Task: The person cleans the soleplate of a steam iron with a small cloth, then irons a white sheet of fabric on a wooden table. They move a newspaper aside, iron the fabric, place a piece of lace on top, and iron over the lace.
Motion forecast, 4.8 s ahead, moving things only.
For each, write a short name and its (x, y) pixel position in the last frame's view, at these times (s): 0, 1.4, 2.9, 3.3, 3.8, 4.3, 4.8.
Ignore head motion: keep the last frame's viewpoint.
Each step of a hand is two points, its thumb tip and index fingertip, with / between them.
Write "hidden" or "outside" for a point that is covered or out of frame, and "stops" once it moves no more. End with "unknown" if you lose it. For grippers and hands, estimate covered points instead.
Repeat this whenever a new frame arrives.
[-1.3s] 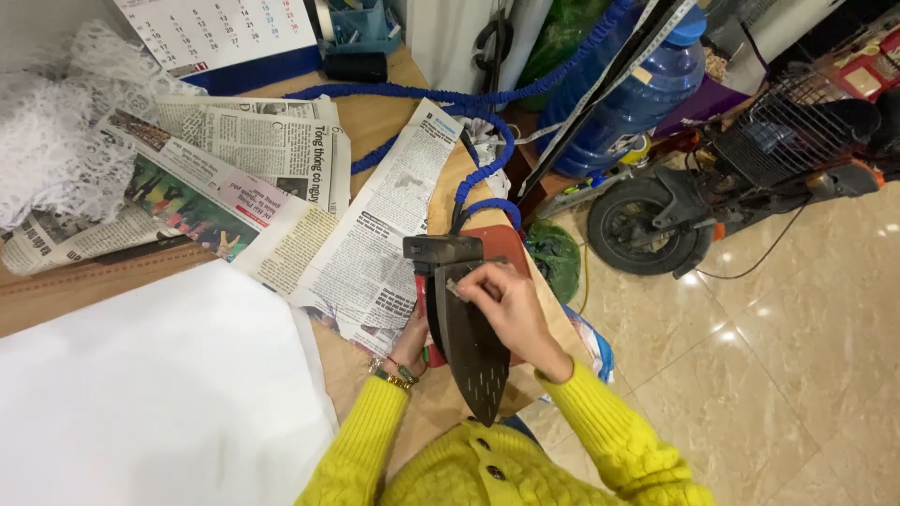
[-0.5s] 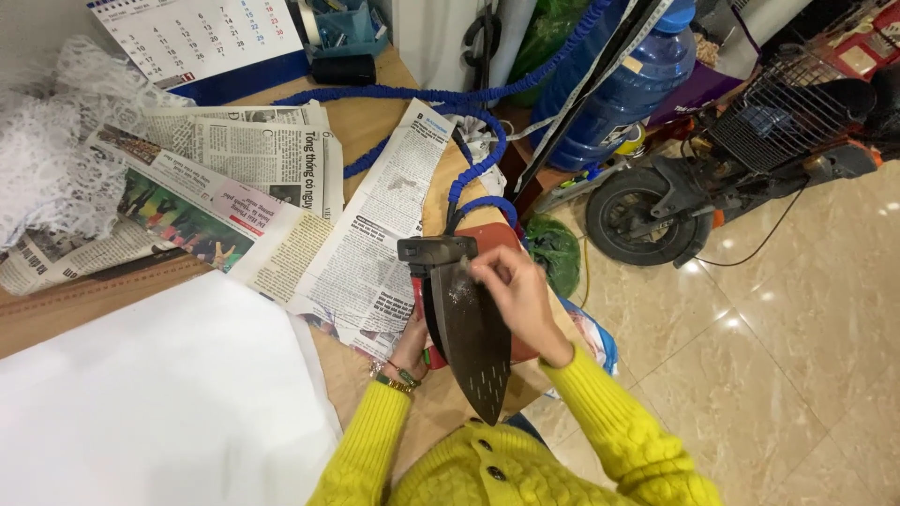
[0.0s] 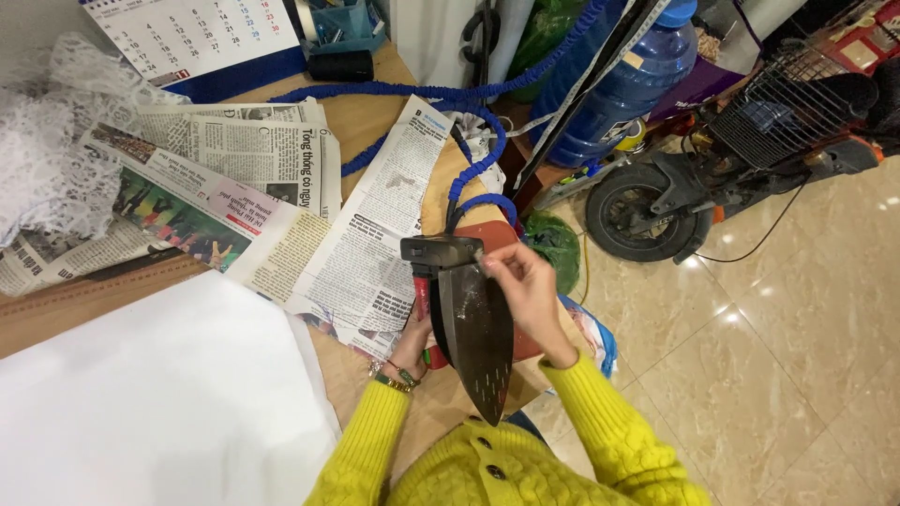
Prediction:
small thin grey cleaning piece: (482, 263) (449, 319) (475, 275) (446, 340) (490, 267) (495, 263) (480, 276)
right hand: (482, 261)/(481, 260) (451, 318)/(457, 323) (474, 275)/(475, 275) (449, 338)/(452, 341) (494, 269)/(493, 265) (497, 263)/(496, 259) (479, 275)/(479, 270)

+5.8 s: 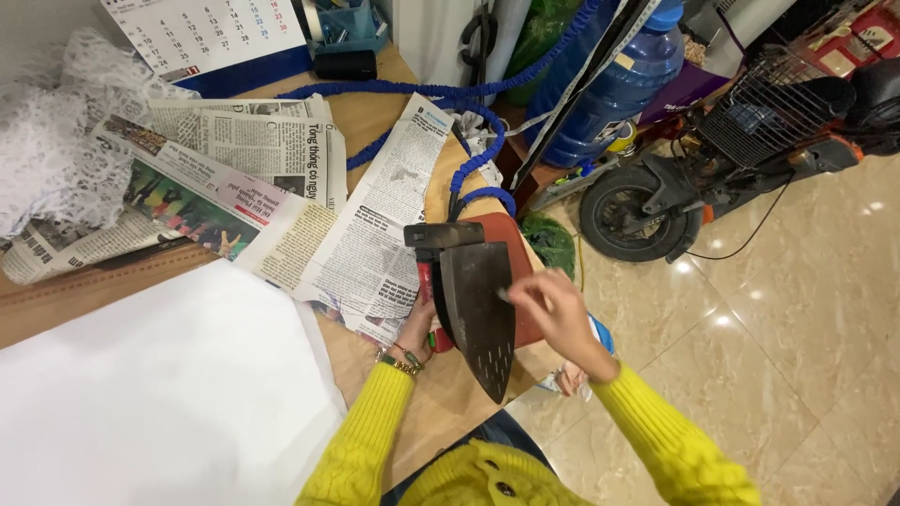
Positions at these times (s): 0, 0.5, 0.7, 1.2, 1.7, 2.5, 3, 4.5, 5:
small thin grey cleaning piece: (503, 294) (498, 272) (496, 264) (478, 252) (481, 258) (466, 275) (504, 249) (465, 271) (449, 326)
right hand: (507, 297)/(509, 293) (486, 385)/(484, 388) (493, 266)/(496, 265) (481, 253)/(484, 251) (481, 257)/(484, 259) (469, 271)/(470, 273) (507, 248)/(507, 246) (469, 273)/(469, 272) (454, 320)/(455, 326)

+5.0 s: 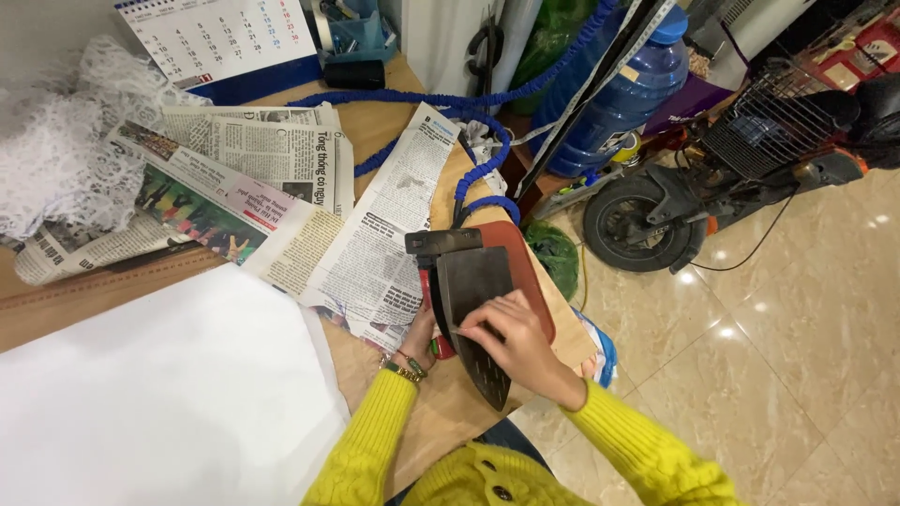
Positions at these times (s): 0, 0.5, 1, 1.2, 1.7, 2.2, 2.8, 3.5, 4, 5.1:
small thin grey cleaning piece: (456, 330) hidden hidden hidden hidden hidden hidden (478, 333) (475, 351) (469, 335)
right hand: (460, 325)/(462, 330) (468, 370)/(469, 374) (485, 355)/(487, 356) (534, 341)/(533, 343) (494, 397)/(494, 401) (471, 374)/(482, 381) (485, 401)/(490, 408) (484, 332)/(485, 334) (477, 349)/(480, 351) (476, 333)/(477, 338)

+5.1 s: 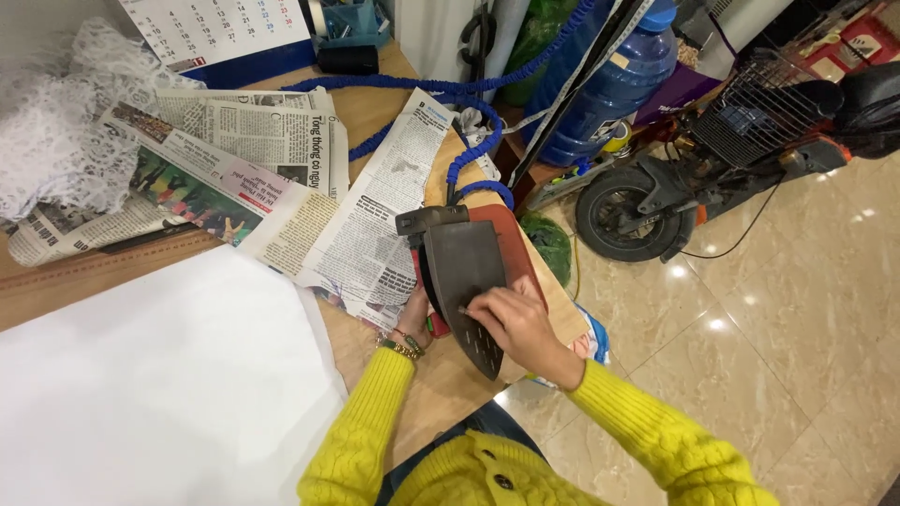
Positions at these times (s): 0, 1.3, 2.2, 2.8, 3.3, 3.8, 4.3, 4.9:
small thin grey cleaning piece: (464, 311) hidden (480, 261) (484, 227) (473, 222) (479, 219) (495, 252) (513, 290)
right hand: (470, 309)/(472, 313) (505, 335)/(499, 335) (486, 263)/(485, 261) (487, 227)/(487, 223) (475, 223)/(475, 221) (482, 218)/(481, 215) (447, 263)/(447, 262) (516, 288)/(515, 282)

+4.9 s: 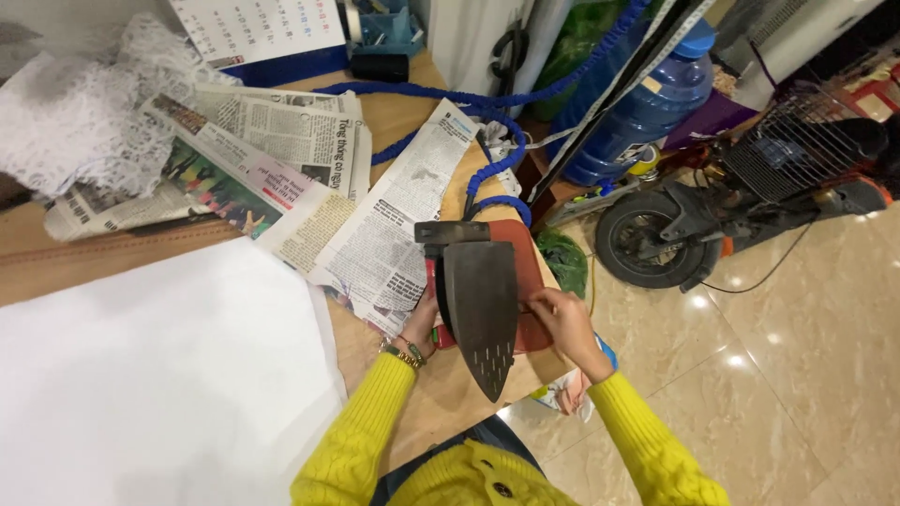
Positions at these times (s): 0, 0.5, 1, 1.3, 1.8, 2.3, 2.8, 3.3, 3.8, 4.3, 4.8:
dark steam iron with red handle: (475, 302) (500, 302) (536, 324) (523, 344) (405, 361) outside (89, 421) (97, 417) (100, 395) (154, 458) (103, 411)
left hand: (455, 289)/(449, 272) (481, 299)/(478, 296) (505, 308)/(493, 313) (501, 330)/(488, 319) (254, 406)/(245, 395) (194, 505)/outside (212, 502)/outside outside outside outside outside
right hand: (526, 305)/(526, 299) (528, 293)/(515, 270) (525, 299)/(481, 287) (495, 307)/(443, 293) (397, 350)/(397, 324) outside (75, 409)/(73, 395) (56, 441)/(68, 387) (39, 412)/(63, 352) (122, 481)/(138, 420) (47, 431)/(72, 367)

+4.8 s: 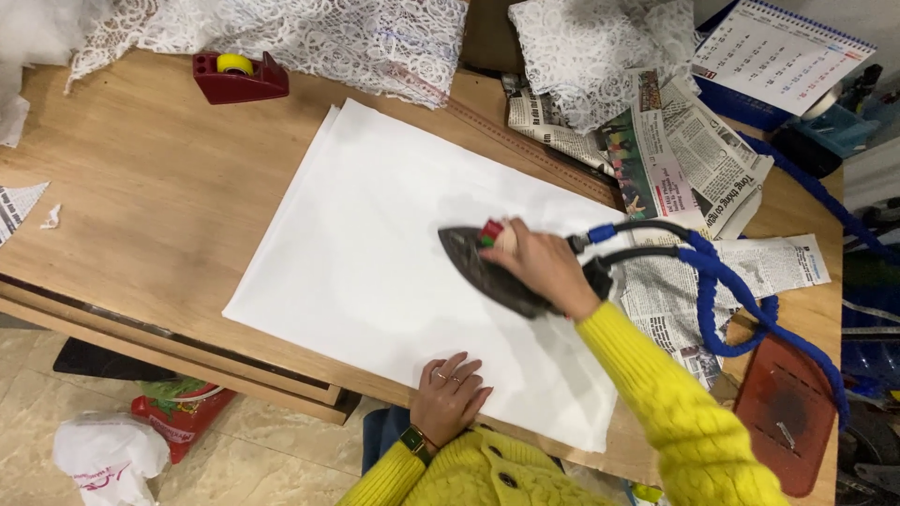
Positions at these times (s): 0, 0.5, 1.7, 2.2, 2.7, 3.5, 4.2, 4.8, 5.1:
dark steam iron with red handle: (509, 268) (514, 240) (516, 241) (510, 264) (507, 285) (522, 234) (508, 315) (474, 259) (475, 259)
left hand: (491, 387)/(479, 384) (512, 322)/(490, 283) (409, 258)/(382, 222) (383, 259)/(363, 229) (381, 264)/(342, 238) (578, 416)/(587, 362) (555, 429)/(554, 399) stops
right hand: (481, 256)/(506, 223) (486, 214)/(517, 190) (493, 212)/(523, 192) (486, 242)/(507, 212) (483, 283)/(500, 244) (496, 210)/(521, 180) (482, 312)/(488, 274) (444, 234)/(474, 221) (443, 238)/(470, 211)

